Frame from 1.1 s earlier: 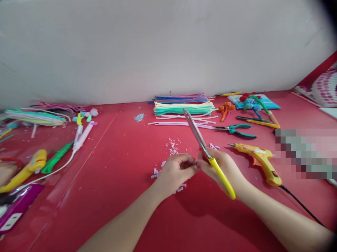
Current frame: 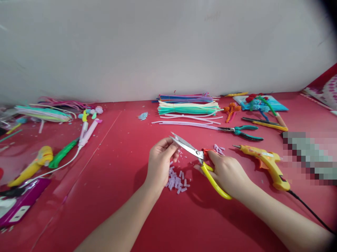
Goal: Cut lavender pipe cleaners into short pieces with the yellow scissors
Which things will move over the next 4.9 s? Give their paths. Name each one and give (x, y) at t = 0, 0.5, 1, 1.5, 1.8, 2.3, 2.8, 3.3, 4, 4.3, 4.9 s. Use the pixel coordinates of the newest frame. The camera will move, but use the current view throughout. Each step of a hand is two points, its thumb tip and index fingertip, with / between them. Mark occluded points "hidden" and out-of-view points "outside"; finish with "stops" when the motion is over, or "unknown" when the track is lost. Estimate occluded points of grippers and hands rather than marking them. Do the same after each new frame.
yellow-handled scissors: (202, 159) (202, 159) (202, 159) (206, 155) (215, 152) (216, 154) (202, 158) (202, 158) (202, 159) (206, 157) (218, 149)
short lavender pipe cleaner piece: (174, 139) (174, 138) (174, 139) (176, 140) (193, 150) (203, 163) (176, 140) (176, 140) (176, 140) (177, 141) (202, 160)
left hand: (178, 144)/(179, 147) (178, 145)/(179, 147) (177, 145)/(178, 146) (178, 144)/(179, 144) (194, 153)/(196, 158) (205, 166)/(203, 169) (179, 146)/(180, 145) (178, 145)/(179, 145) (177, 145)/(179, 145) (178, 145)/(179, 145) (199, 163)/(202, 166)
right hand: (201, 167)/(211, 166) (202, 166)/(213, 167) (202, 167)/(214, 168) (204, 163)/(214, 163) (205, 159)/(206, 161) (207, 162)/(211, 166) (202, 166)/(210, 164) (202, 166)/(212, 165) (202, 165)/(213, 167) (203, 163)/(216, 166) (208, 160)/(210, 164)

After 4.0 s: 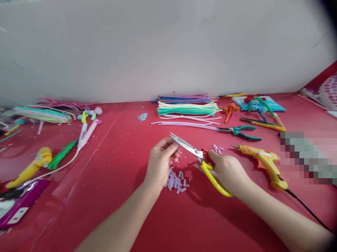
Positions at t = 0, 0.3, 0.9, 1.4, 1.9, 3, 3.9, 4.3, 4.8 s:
yellow-handled scissors: (201, 159) (205, 157) (217, 149) (217, 152) (219, 144) (203, 157) (207, 159) (205, 158) (203, 163)
short lavender pipe cleaner piece: (175, 140) (177, 141) (200, 160) (202, 161) hidden hidden hidden hidden hidden
short lavender pipe cleaner piece: hidden hidden hidden hidden hidden hidden (198, 165) (188, 150) (176, 141)
left hand: (176, 145)/(178, 145) (178, 145)/(178, 145) (198, 163)/(201, 166) (202, 163)/(203, 169) (182, 152)/(182, 153) (190, 173)/(190, 174) (197, 167)/(197, 169) (190, 154)/(189, 154) (178, 147)/(178, 147)
right hand: (201, 165)/(212, 167) (202, 163)/(215, 166) (207, 160)/(209, 164) (206, 161)/(208, 165) (228, 149)/(227, 152) (204, 165)/(208, 167) (203, 165)/(205, 168) (204, 166)/(210, 165) (203, 169)/(210, 166)

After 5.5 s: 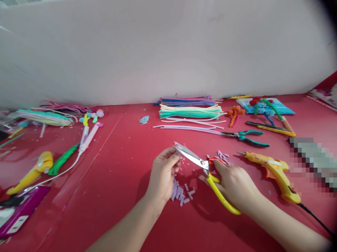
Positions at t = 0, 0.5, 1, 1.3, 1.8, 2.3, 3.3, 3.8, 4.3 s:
yellow-handled scissors: (207, 170) (208, 171) (208, 168) (213, 166) (222, 159) (221, 162) (205, 170) stops
short lavender pipe cleaner piece: (178, 149) (178, 149) (179, 148) (188, 153) (203, 168) (207, 172) (178, 148) stops
left hand: (180, 155)/(180, 154) (180, 155)/(180, 153) (180, 154)/(181, 152) (188, 156)/(190, 157) (202, 169)/(205, 174) (205, 173)/(207, 177) (180, 156)/(179, 155) stops
right hand: (208, 177)/(218, 176) (208, 178)/(218, 177) (210, 176)/(221, 177) (209, 170)/(217, 172) (212, 169)/(209, 168) (213, 173)/(215, 176) (207, 176)/(215, 174) (207, 176)/(216, 174) (206, 178)/(218, 176)

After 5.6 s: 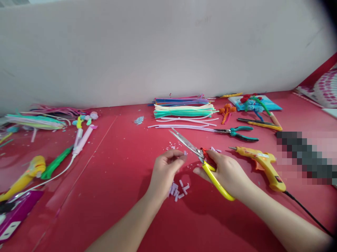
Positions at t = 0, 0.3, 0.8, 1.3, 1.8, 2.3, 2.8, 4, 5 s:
yellow-handled scissors: (203, 161) (198, 166) (197, 166) (198, 166) (199, 166) (213, 156) (212, 159) (199, 166) (202, 162)
short lavender pipe cleaner piece: (185, 153) (171, 147) (169, 147) (170, 146) (170, 146) (193, 161) (198, 166) (170, 146) (171, 145)
left hand: (185, 158)/(185, 158) (173, 153)/(174, 152) (172, 152)/(172, 152) (172, 151)/(173, 152) (171, 151)/(173, 152) (191, 161)/(195, 167) (198, 170)/(198, 170) (173, 152)/(173, 150) (172, 151)/(175, 151)
right hand: (200, 170)/(209, 167) (198, 172)/(207, 170) (198, 173)/(207, 171) (199, 173)/(207, 172) (199, 171)/(211, 172) (203, 164)/(201, 164) (203, 169)/(207, 171) (198, 172)/(208, 171) (200, 168)/(211, 168)

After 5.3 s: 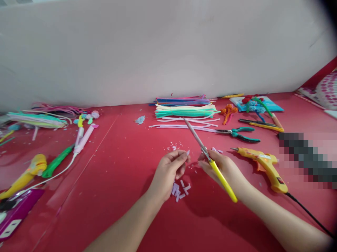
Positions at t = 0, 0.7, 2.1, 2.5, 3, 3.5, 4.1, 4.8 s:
yellow-handled scissors: (210, 159) (215, 157) (199, 166) (201, 165) (210, 162) (216, 147) (209, 159) (207, 163)
short lavender pipe cleaner piece: (188, 153) (198, 166) (172, 146) (173, 146) (198, 167) hidden hidden hidden
short lavender pipe cleaner piece: hidden hidden hidden hidden hidden hidden (193, 166) (199, 170)
left hand: (185, 155)/(189, 159) (199, 168)/(198, 170) (174, 152)/(175, 152) (173, 151)/(175, 151) (197, 171)/(201, 173) (180, 166)/(184, 167) (192, 168)/(191, 168) (198, 176)/(200, 175)
right hand: (203, 163)/(205, 166) (204, 165)/(206, 168) (200, 172)/(209, 172) (202, 170)/(212, 172) (203, 169)/(204, 172) (223, 152)/(226, 153) (207, 163)/(211, 166) (203, 171)/(206, 173)

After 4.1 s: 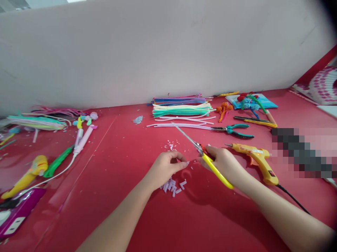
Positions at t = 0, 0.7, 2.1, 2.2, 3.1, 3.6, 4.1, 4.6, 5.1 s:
yellow-handled scissors: (203, 155) (202, 159) (196, 162) (196, 162) (198, 157) (209, 152) (205, 156) (195, 161) (195, 162)
short lavender pipe cleaner piece: (187, 162) (193, 166) (167, 143) (167, 143) (169, 143) (193, 161) (194, 164) (169, 143) (167, 143)
left hand: (186, 164)/(186, 164) (193, 171)/(195, 170) (169, 147)/(172, 150) (170, 147)/(172, 149) (171, 146)/(173, 148) (192, 162)/(195, 167) (194, 169)/(194, 170) (172, 148)/(172, 149) (169, 147)/(170, 149)
right hand: (202, 159)/(206, 161) (198, 167)/(201, 168) (196, 168)/(206, 166) (196, 168)/(206, 166) (198, 163)/(208, 163) (197, 161)/(198, 165) (198, 164)/(201, 167) (194, 168)/(202, 164) (195, 168)/(203, 166)

